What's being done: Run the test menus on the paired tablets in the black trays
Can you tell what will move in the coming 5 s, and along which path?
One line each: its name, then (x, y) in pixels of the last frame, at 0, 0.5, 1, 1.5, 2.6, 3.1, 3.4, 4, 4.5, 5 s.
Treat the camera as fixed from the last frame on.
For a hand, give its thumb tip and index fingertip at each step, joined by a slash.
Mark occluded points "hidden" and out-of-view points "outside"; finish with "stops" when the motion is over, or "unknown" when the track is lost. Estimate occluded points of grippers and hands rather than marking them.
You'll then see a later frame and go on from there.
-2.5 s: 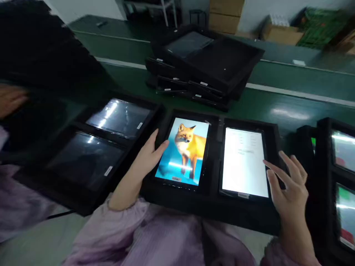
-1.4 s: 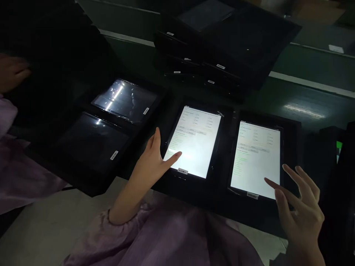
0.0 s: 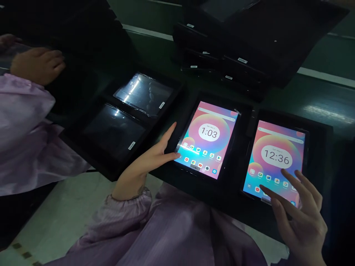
left hand: (181, 152)/(175, 123) (184, 153)/(174, 121) (165, 117)/(177, 117) (160, 116)/(176, 117) (162, 118)/(174, 119) (162, 118)/(174, 118) (162, 116)/(176, 117) (173, 125)/(185, 122) (173, 125)/(185, 122) (193, 140)/(192, 119)
right hand: (272, 195)/(259, 190) (270, 194)/(262, 189) (312, 160)/(297, 156) (307, 162)/(296, 160) (287, 163)/(276, 161) (295, 162)/(287, 159) (301, 164)/(291, 159) (232, 147)/(226, 142) (232, 144)/(227, 141) (210, 152)/(203, 146)

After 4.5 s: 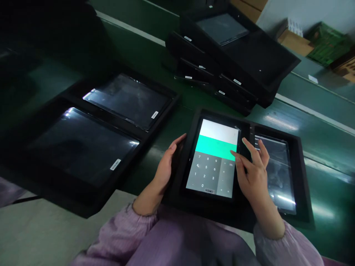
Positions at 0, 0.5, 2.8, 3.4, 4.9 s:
left hand: (178, 141)/(187, 136) (196, 155)/(191, 132) (202, 130)/(191, 119) (196, 138)/(191, 125) (200, 123)/(195, 115)
right hand: (235, 158)/(228, 154) (217, 167)/(208, 161) (303, 177)/(294, 172) (286, 189)/(281, 175) (281, 162)/(275, 154)

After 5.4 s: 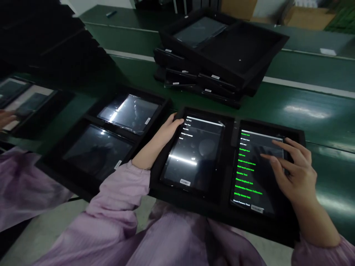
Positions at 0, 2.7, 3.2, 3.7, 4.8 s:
black tray holding two tablets: (110, 134) hidden (230, 190) (237, 169) (236, 165)
right hand: (271, 157)/(261, 155) outside/(289, 170) outside (289, 178)/(296, 182) (298, 150)/(297, 149)

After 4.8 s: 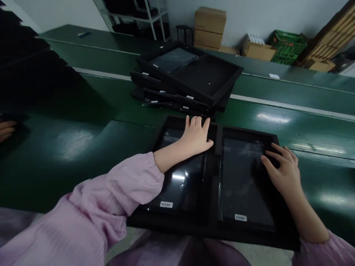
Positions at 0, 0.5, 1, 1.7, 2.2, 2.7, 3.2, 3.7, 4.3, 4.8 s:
right hand: (261, 155)/(261, 154) (268, 154)/(269, 146) (274, 154)/(274, 146) (264, 180)/(261, 165) (265, 185)/(258, 180) (254, 213)/(243, 213) (267, 202)/(255, 198) (241, 216)/(231, 213) (249, 212)/(234, 210) (249, 210)/(234, 210)

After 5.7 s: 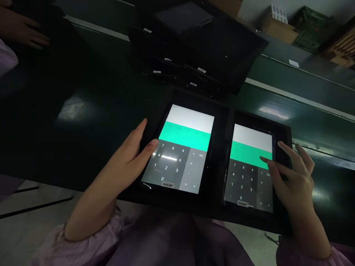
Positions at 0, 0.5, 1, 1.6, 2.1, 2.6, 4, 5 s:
left hand: (157, 135)/(143, 120) (157, 135)/(144, 120) (161, 137)/(143, 122) (161, 141)/(141, 121) (162, 144)/(144, 123) (154, 147)/(147, 125) (158, 142)/(151, 117) (151, 138)/(154, 121)
right hand: (268, 163)/(260, 161) (271, 163)/(264, 162) (249, 170)/(242, 171) (278, 166)/(268, 162) (272, 167)/(263, 161) (207, 156)/(200, 149) (206, 145)/(198, 145) (243, 142)/(226, 130)

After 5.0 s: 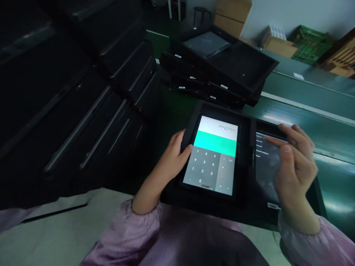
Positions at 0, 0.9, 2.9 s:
left hand: (190, 144)/(187, 129) (199, 126)/(196, 119) (201, 120)/(194, 113)
right hand: (281, 146)/(261, 137) (291, 154)/(279, 149) unknown

